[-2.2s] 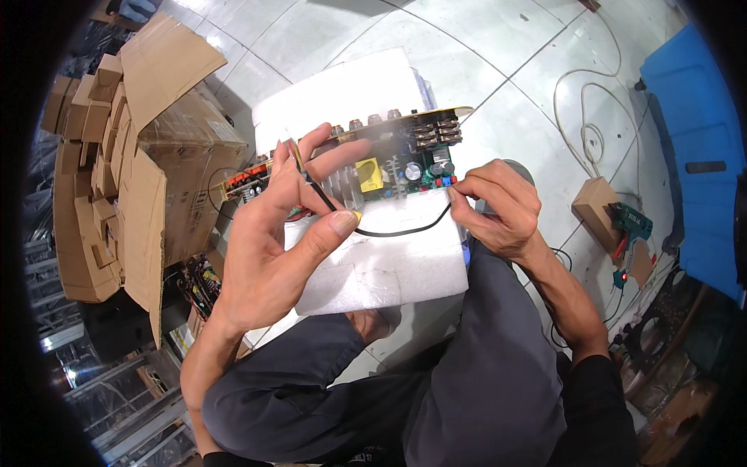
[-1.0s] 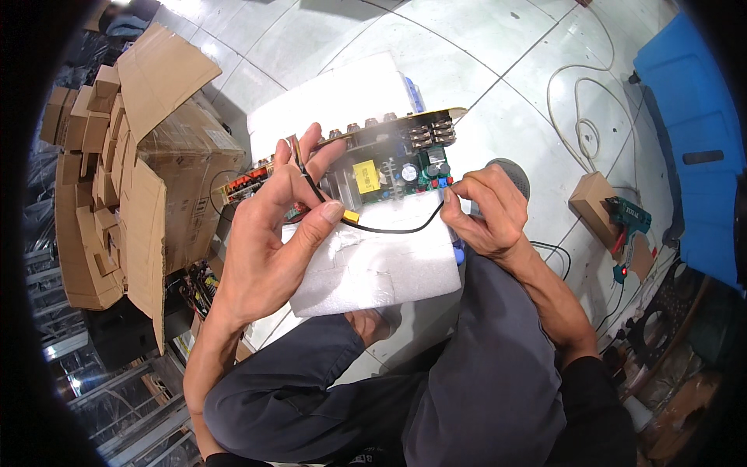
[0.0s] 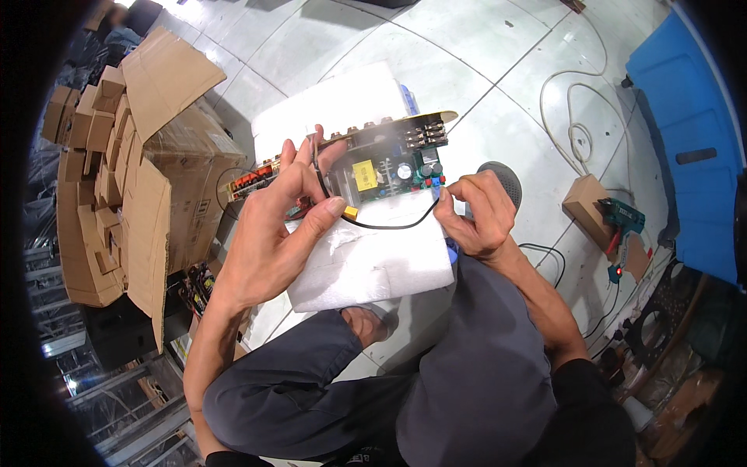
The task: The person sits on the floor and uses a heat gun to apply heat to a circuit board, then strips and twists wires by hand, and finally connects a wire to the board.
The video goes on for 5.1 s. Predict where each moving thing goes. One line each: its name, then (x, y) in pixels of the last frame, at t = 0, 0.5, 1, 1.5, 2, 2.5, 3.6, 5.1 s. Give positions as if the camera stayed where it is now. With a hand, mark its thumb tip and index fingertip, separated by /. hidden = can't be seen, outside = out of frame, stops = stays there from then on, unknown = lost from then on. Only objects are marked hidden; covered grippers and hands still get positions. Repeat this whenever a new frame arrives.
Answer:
black cable with white connector: (357, 224) (357, 225) (360, 224) (363, 224) (356, 221) (361, 221) (201, 181) (344, 110)
left hand: (331, 209)/(323, 214) (335, 206)/(315, 212) (332, 207)/(324, 215) (328, 205)/(313, 207) (321, 204)/(321, 155) (332, 204)/(332, 166) (193, 264)/(232, 214) (294, 224)/(288, 229)
right hand: (448, 193)/(455, 191) (448, 193)/(455, 190) (464, 180)/(472, 180) (517, 165)/(542, 168) (567, 132)/(564, 132) (589, 154)/(584, 163) (264, 214)/(259, 167) (331, 121)/(342, 118)

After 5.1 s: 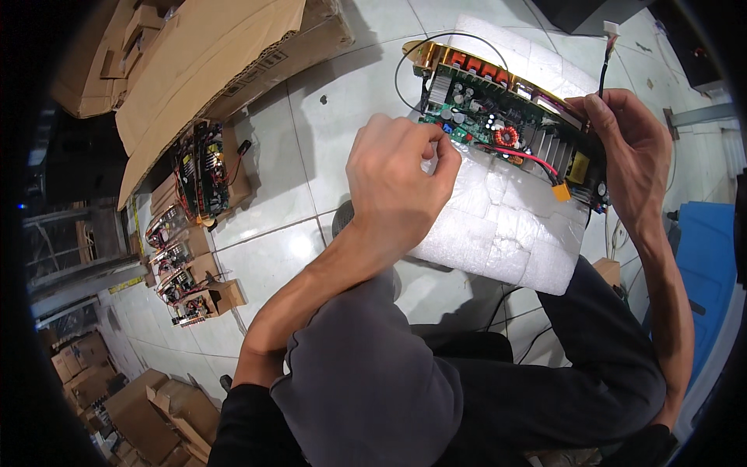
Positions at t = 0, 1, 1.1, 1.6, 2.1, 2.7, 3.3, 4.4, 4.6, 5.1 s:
black cable with white connector: (598, 105) (596, 104) (595, 103) (598, 100) (613, 82) (609, 84) (609, 83) (605, 87) stops
left hand: (442, 145)/(438, 146) (438, 142)/(436, 130) (435, 143)/(436, 130) (431, 138)/(436, 132) (434, 133)/(435, 130) (436, 134)/(435, 130) (431, 144)/(432, 137) (438, 142)/(436, 142) stops
right hand: (588, 103)/(579, 103) (587, 104)/(578, 103) (585, 104)/(577, 104) (588, 110)/(579, 101) (605, 113)/(596, 98) (601, 114)/(591, 100) (600, 112)/(591, 100) (596, 113)/(586, 101) stops

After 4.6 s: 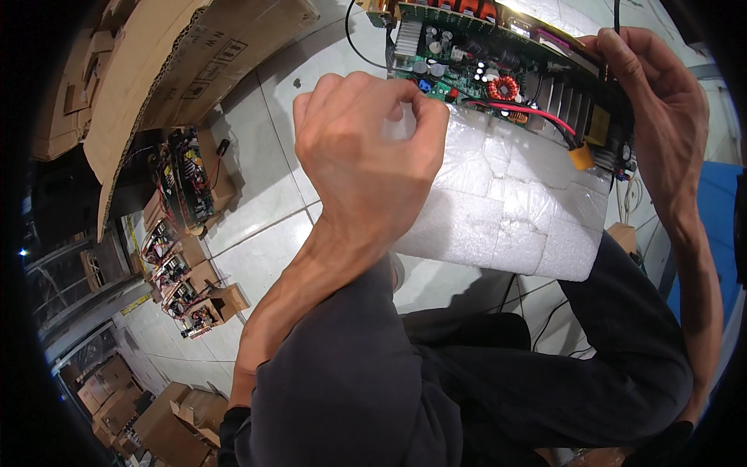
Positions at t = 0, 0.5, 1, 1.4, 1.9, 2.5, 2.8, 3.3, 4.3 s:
black cable with white connector: (616, 28) (613, 29) (613, 29) (612, 28) (611, 28) (613, 29) (613, 29) (610, 28) (597, 24)

